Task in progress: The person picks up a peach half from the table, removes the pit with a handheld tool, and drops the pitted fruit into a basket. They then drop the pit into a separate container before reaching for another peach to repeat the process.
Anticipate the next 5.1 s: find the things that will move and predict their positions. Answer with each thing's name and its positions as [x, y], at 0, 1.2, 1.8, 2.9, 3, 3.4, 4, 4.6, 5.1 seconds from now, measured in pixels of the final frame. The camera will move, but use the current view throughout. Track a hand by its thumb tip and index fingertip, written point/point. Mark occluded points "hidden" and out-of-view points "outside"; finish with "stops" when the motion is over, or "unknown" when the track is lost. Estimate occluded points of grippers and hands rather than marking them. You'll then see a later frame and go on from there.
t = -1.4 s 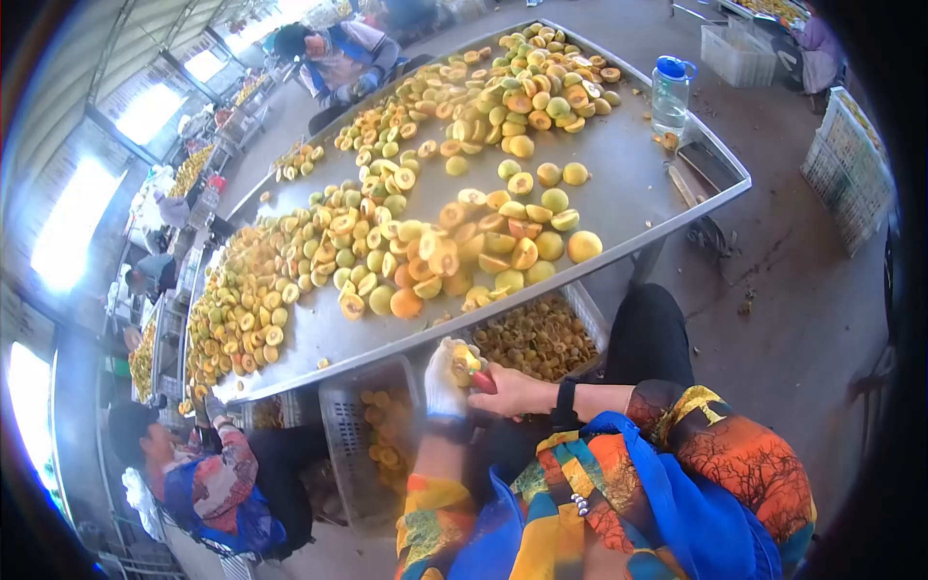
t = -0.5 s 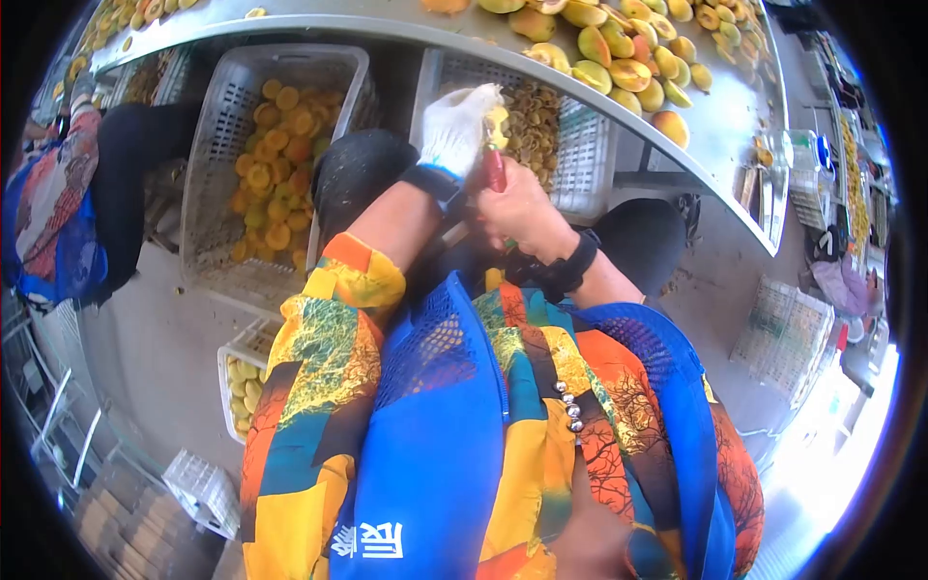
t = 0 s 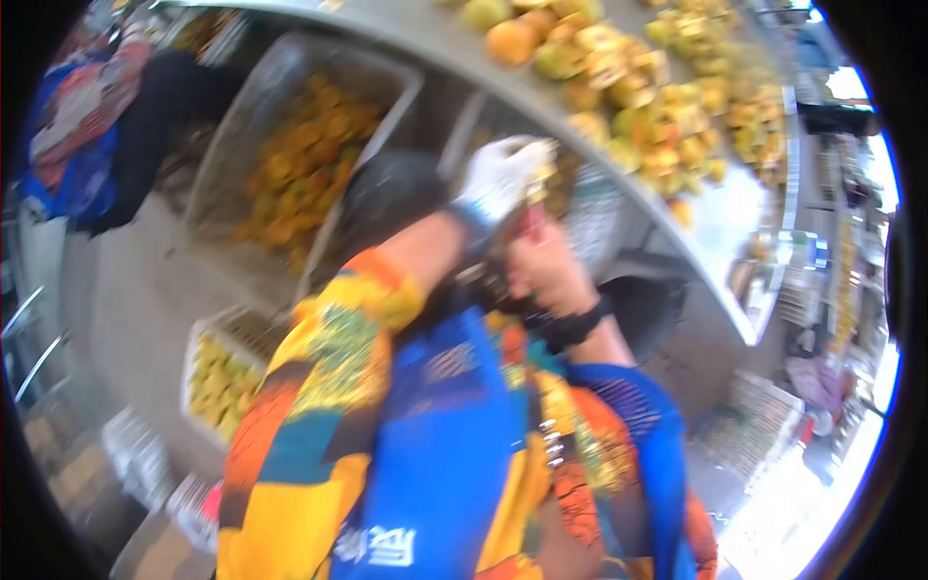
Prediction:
red-handled pitting tool: [532, 222] [539, 214] [521, 226] [532, 223] [533, 224] [535, 221] [553, 224] [579, 228] [576, 234]
yellow peach half: [541, 171] [536, 172] [534, 185] [536, 182] [538, 183] [542, 185] [538, 181] [384, 132] hidden
left hand: [543, 147]/[549, 149] [529, 126]/[548, 140] [537, 139]/[546, 165] [537, 142]/[550, 166] [540, 145]/[549, 164] [543, 142]/[553, 161] [536, 130]/[553, 157] [358, 82]/[406, 101] [578, 209]/[582, 180]
right hand: [512, 246]/[510, 233] [527, 236]/[531, 226] [512, 243]/[517, 234] [530, 238]/[534, 233] [528, 247]/[529, 242] [517, 244]/[518, 237] [532, 246]/[524, 234] [570, 235]/[581, 219] [575, 239]/[585, 236]

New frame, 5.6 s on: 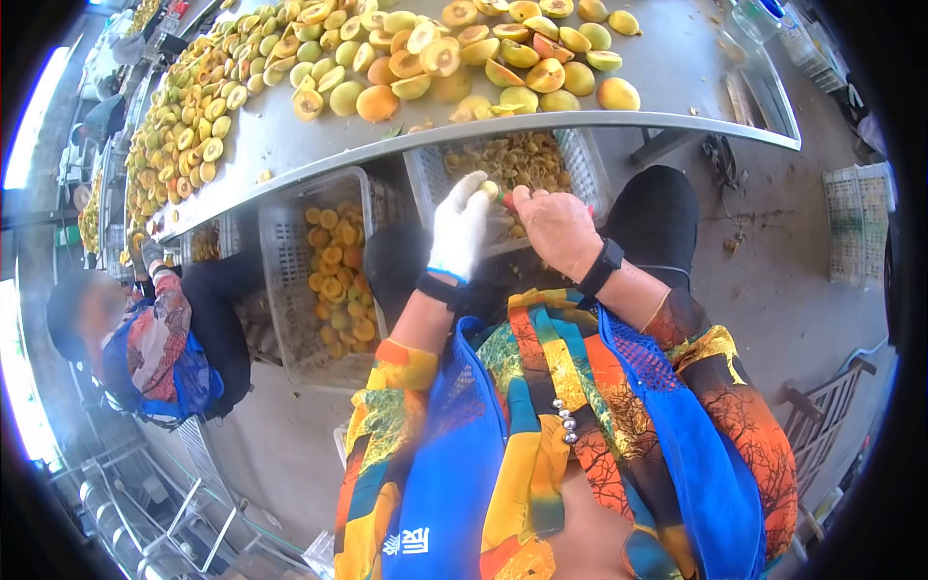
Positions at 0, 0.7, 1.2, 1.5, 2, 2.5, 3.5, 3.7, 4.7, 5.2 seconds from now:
red-handled pitting tool: [509, 202] [515, 205] [514, 213] [516, 209] [532, 206] [546, 180] [518, 172] [514, 174] [514, 211] [507, 224]
yellow peach half: [410, 87] [410, 87] [410, 87] [410, 87] [410, 87] [417, 91] [479, 212] [479, 197] [472, 197] [486, 200]
peach pit with yellow flesh: [489, 190] [492, 194] [494, 195] [508, 183] hidden hidden hidden hidden hidden hidden
left hand: [490, 188]/[486, 173] [507, 202]/[491, 177] [501, 199]/[492, 175] [503, 199]/[495, 180] [428, 127]/[408, 112] [427, 109]/[414, 89] [435, 146]/[483, 164] [433, 153]/[475, 148] [441, 174]/[470, 172] [453, 176]/[475, 172]
right hand: [523, 207]/[528, 203] [528, 224]/[528, 219] [528, 228]/[527, 218] [526, 227]/[524, 224] [531, 219]/[541, 209] [536, 186]/[537, 163] [496, 198]/[503, 169] [488, 198]/[496, 176] [514, 228]/[519, 208] [515, 246]/[522, 235]

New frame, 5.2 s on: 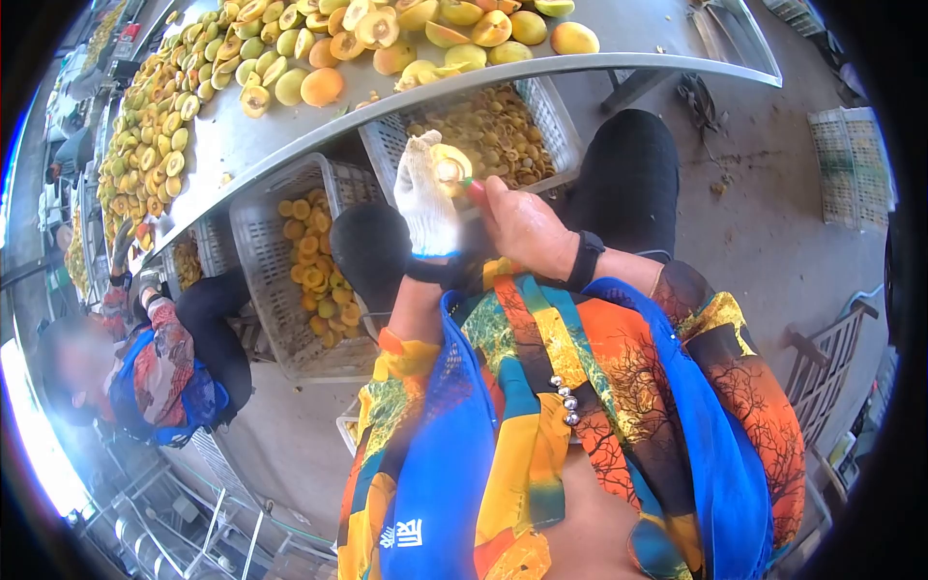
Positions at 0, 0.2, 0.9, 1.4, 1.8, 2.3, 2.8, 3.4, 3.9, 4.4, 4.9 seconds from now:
red-handled pitting tool: [476, 191] [470, 200] [480, 182] [479, 196] [474, 191] [476, 197] [468, 200] [486, 162] [480, 198] [446, 134] [463, 142]
yellow peach half: [448, 168] [447, 180] [451, 155] [466, 167] [456, 157] [467, 161] [454, 167] hidden hidden hidden hidden
orange peach half: [322, 87] [322, 87] [322, 87] [322, 87] [322, 87] [322, 87] [322, 87] [322, 87] [328, 84] [381, 165] [431, 174]
left hand: [407, 148]/[433, 139] [428, 133]/[456, 149] [404, 134]/[440, 128] [440, 130]/[464, 138] [435, 118]/[453, 126] [443, 126]/[461, 135] [429, 132]/[456, 138] [279, 199]/[273, 203] [341, 93]/[324, 71] [328, 115]/[391, 132] [386, 144]/[437, 138]
right hand: [488, 214]/[495, 201] [484, 220]/[490, 210] [485, 195]/[498, 190] [493, 224]/[496, 205] [480, 214]/[480, 197] [473, 229]/[470, 224] [468, 232]/[464, 225] [487, 173]/[489, 161] [488, 213]/[489, 198] [429, 165]/[433, 132] [447, 164]/[459, 139]

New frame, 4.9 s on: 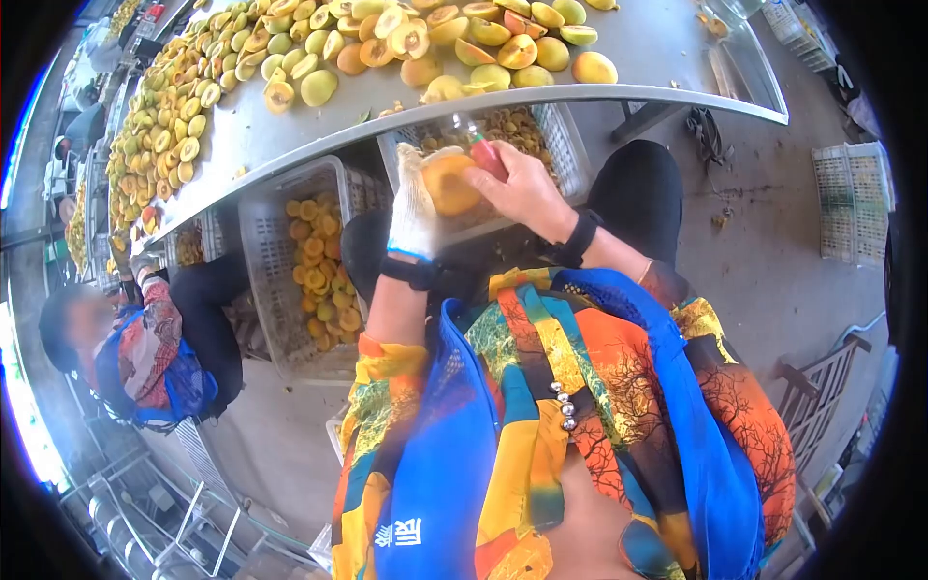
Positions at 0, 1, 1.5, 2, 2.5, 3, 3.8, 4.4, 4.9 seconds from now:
red-handled pitting tool: [484, 155] [471, 190] [479, 207] [474, 226] [471, 218] [470, 217] [470, 204] [488, 192] [506, 106]
orange peach half: [451, 183] [443, 173] [452, 181] [449, 202] [455, 191] [455, 186] [442, 175] hidden hidden
yellow peach half: [410, 39] [410, 39] [410, 39] [410, 39] [410, 39] [410, 39] [410, 39] [410, 39] [448, 122]
left hand: [411, 150]/[459, 150] [404, 160]/[426, 150] [425, 141]/[451, 150] [431, 139]/[462, 178] [430, 165]/[441, 170] [426, 156]/[445, 166] [411, 143]/[432, 150] [377, 48]/[353, 35] [448, 111]/[444, 85]
right hand: [468, 174]/[480, 153] [472, 207]/[485, 195] [484, 220]/[485, 211] [483, 241]/[483, 232] [479, 243]/[477, 235] [473, 247]/[474, 248] [475, 234]/[465, 230] [488, 212]/[498, 202] [490, 127]/[489, 107]

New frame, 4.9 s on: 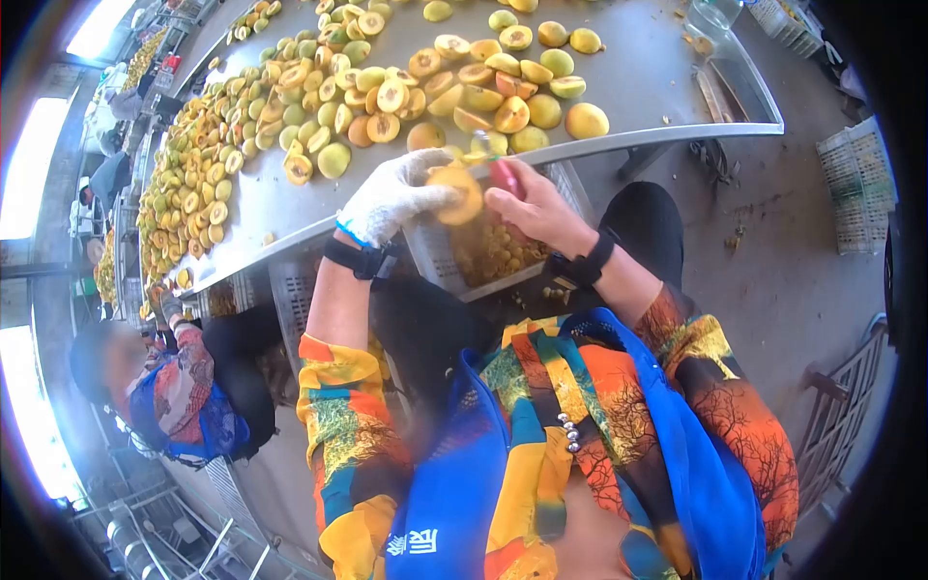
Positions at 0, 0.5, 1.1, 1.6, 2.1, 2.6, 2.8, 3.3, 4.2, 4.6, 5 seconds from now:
red-handled pitting tool: [502, 175] [477, 223] [475, 245] [494, 258] [492, 264] [486, 263] [486, 270] [491, 268] [496, 268] [484, 279] [485, 285]
yellow peach half: [454, 194] [448, 240] [461, 257] [457, 245] [466, 247] [460, 242] [462, 248] [471, 247] [473, 256] [475, 249] [473, 257]
left hand: [452, 186]/[448, 160] [403, 216]/[437, 207] [430, 221]/[455, 219] [408, 212]/[456, 219] [425, 212]/[468, 223] [422, 206]/[460, 214] [435, 215]/[464, 219] [447, 217]/[469, 221] [454, 222]/[472, 229] [445, 220]/[468, 226] [450, 227]/[475, 234]
right hand: [489, 197]/[489, 176] [463, 241]/[474, 223] [470, 269]/[480, 254] [495, 273]/[503, 262] [503, 283]/[505, 272] [498, 281]/[497, 270] [493, 289]/[495, 278] [500, 290]/[501, 285] [511, 286]/[509, 269] [489, 298]/[493, 289] [490, 307]/[494, 301]

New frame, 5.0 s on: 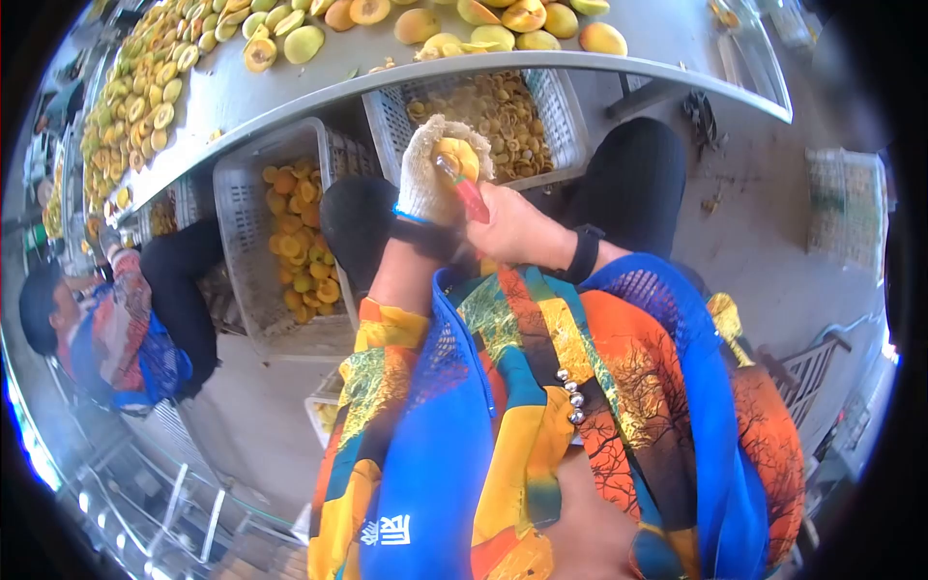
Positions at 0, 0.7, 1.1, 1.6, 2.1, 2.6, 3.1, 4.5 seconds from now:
red-handled pitting tool: [468, 197] [468, 204] [460, 193] [456, 185] [494, 149] [522, 167] [458, 147] [476, 149]
yellow peach half: [457, 161] [465, 162] [451, 151] [402, 133] hidden hidden hidden hidden
yellow-orange peach half: [416, 26] [416, 26] [416, 26] [416, 26] [416, 26] [407, 63] [395, 115] [368, 148]
left hand: [433, 122]/[464, 134] [440, 129]/[464, 140] [420, 115]/[445, 123] [358, 114]/[388, 111] [257, 191]/[248, 196] [396, 35]/[408, 14] [353, 97]/[378, 81] [327, 122]/[356, 118]
right hand: [473, 224]/[477, 218] [470, 235]/[468, 233] [463, 223]/[457, 218] [467, 224]/[452, 220] [493, 165]/[504, 158] [521, 186]/[526, 171] [458, 164]/[467, 146] [475, 183]/[461, 184]

